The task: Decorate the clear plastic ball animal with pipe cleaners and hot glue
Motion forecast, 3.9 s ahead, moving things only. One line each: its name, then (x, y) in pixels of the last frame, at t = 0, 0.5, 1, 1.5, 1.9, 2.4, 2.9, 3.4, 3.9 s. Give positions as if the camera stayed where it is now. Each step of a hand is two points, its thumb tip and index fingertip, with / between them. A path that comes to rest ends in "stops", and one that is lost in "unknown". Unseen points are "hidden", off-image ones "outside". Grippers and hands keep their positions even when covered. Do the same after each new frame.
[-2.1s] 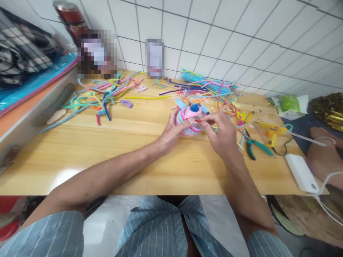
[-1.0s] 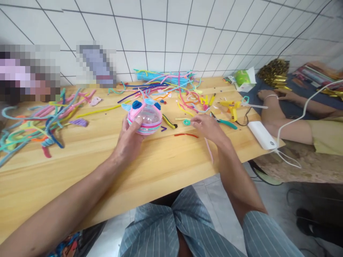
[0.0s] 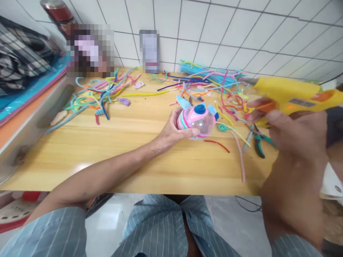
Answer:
clear plastic ball animal with pink and blue decorations: (197, 120) (182, 109) (183, 111) stops
yellow hot glue gun: (292, 96) (221, 128) (211, 129) stops
left hand: (200, 131)/(189, 109) (192, 119)/(172, 99) (194, 122)/(175, 99) stops
right hand: (260, 115)/(261, 105) (217, 133)/(215, 127) (213, 134)/(213, 126) stops

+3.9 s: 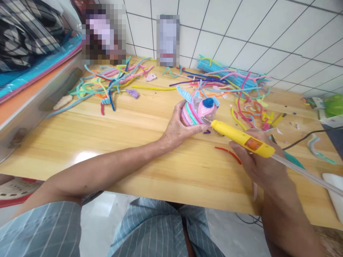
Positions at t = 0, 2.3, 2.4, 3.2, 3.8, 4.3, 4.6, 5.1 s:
short red pipe cleaner: (229, 151) (229, 151) (229, 151) (235, 130) (218, 122) stops
yellow hot glue gun: (243, 139) (316, 145) stops
left hand: (210, 128)/(188, 100) (206, 125)/(190, 103) (206, 125)/(190, 103) (212, 131)/(195, 105) (213, 131)/(198, 103) (213, 133)/(199, 103) (214, 132)/(199, 103) (214, 131)/(200, 106)
right hand: (230, 143)/(232, 135) (299, 149)/(302, 151) (301, 149)/(307, 153) (235, 130)/(232, 130) (213, 121)/(212, 125) stops

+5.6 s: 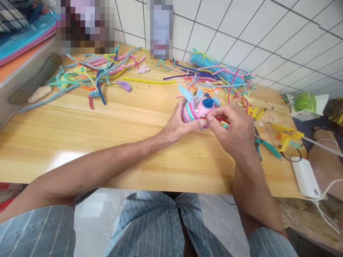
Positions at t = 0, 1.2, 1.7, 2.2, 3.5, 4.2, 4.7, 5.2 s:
clear plastic ball animal with pink and blue decorations: (199, 111) (201, 112) hidden hidden (209, 107) (214, 110) (217, 110) (220, 110)
short red pipe cleaner: (215, 117) (211, 111) (210, 106) (212, 106) (220, 104) (223, 108) (224, 110) (226, 112)
left hand: (209, 122)/(196, 99) (202, 111)/(195, 101) unknown
right hand: (209, 116)/(208, 119) (216, 114)/(217, 113) (215, 114)/(218, 116) (215, 114)/(218, 118) (224, 113)/(212, 106) (229, 111)/(212, 105) (231, 112)/(218, 105) (234, 113)/(218, 102)

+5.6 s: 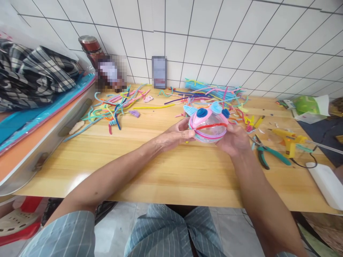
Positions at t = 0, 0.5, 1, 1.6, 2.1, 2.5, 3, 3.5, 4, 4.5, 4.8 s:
clear plastic ball animal with pink and blue decorations: (209, 124) (207, 126) (207, 126) (192, 119) (192, 123) (191, 123) stops
short red pipe cleaner: (211, 126) (209, 128) (209, 128) (204, 121) (206, 124) (203, 124) (198, 126) (199, 126) (203, 124) (202, 124) (199, 126)
left hand: (198, 133)/(205, 120) (198, 131)/(203, 119) (198, 131)/(203, 118) (192, 124)/(185, 116) (195, 128)/(188, 112) (193, 127)/(185, 119) (192, 128)/(183, 121) unknown
right hand: (221, 125)/(210, 119) (220, 128)/(210, 119) (219, 128)/(207, 119) (209, 128)/(217, 115) (196, 133)/(196, 124) (194, 134)/(192, 127) (192, 134)/(190, 127) (194, 134)/(192, 126) (195, 135)/(194, 127) (193, 136)/(191, 129) (192, 136)/(190, 129)

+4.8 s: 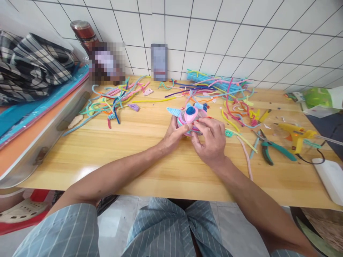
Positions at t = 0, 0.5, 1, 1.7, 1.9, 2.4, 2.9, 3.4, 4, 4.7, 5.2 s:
clear plastic ball animal with pink and blue decorations: (191, 119) (191, 120) (195, 120) (208, 118) (213, 114) (203, 114) (201, 117) (199, 120) stops
short red pipe cleaner: (200, 120) (198, 120) (202, 118) (209, 115) (214, 108) (205, 111) (202, 114) (199, 115) (196, 118) stops
left hand: (194, 124)/(187, 110) (193, 122)/(188, 112) (194, 123)/(189, 106) (193, 124)/(198, 110) (184, 118)/(181, 111) (196, 113)/(202, 113) (192, 118)/(202, 115) (199, 138)/(205, 117) (195, 138)/(202, 123) (194, 137)/(204, 124) (195, 132)/(200, 123)
right hand: (194, 130)/(192, 123) (192, 131)/(190, 121) (212, 118)/(210, 120) (223, 113)/(210, 112) (225, 108)/(217, 106) (210, 108)/(202, 109) (205, 111)/(200, 113) (201, 113)/(198, 113) (205, 116)/(199, 113) (207, 115)/(199, 113) (206, 124)/(198, 114)

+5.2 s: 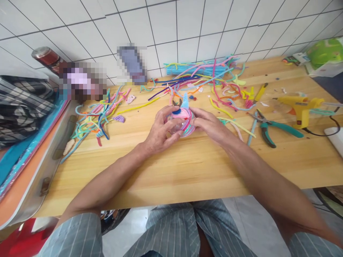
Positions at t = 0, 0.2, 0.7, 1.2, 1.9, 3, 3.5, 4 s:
clear plastic ball animal with pink and blue decorations: (182, 121) (183, 122) (182, 121) (185, 112) (182, 115) stops
short red pipe cleaner: (175, 118) (176, 119) (182, 120) (192, 105) (186, 113) (172, 120) (178, 117) (183, 115)
left hand: (180, 132)/(184, 122) (180, 132)/(186, 122) (188, 142)/(185, 111) (181, 134)/(167, 103) (178, 127)/(181, 111) (178, 128)/(185, 120) (180, 130)/(176, 107) (174, 119)/(175, 117)
right hand: (188, 122)/(179, 113) (186, 120)/(179, 113) (188, 118)/(183, 111) (198, 104)/(189, 106) (190, 112)/(187, 106) (185, 113)/(185, 112) (187, 115)/(188, 110) (189, 113)/(189, 110)

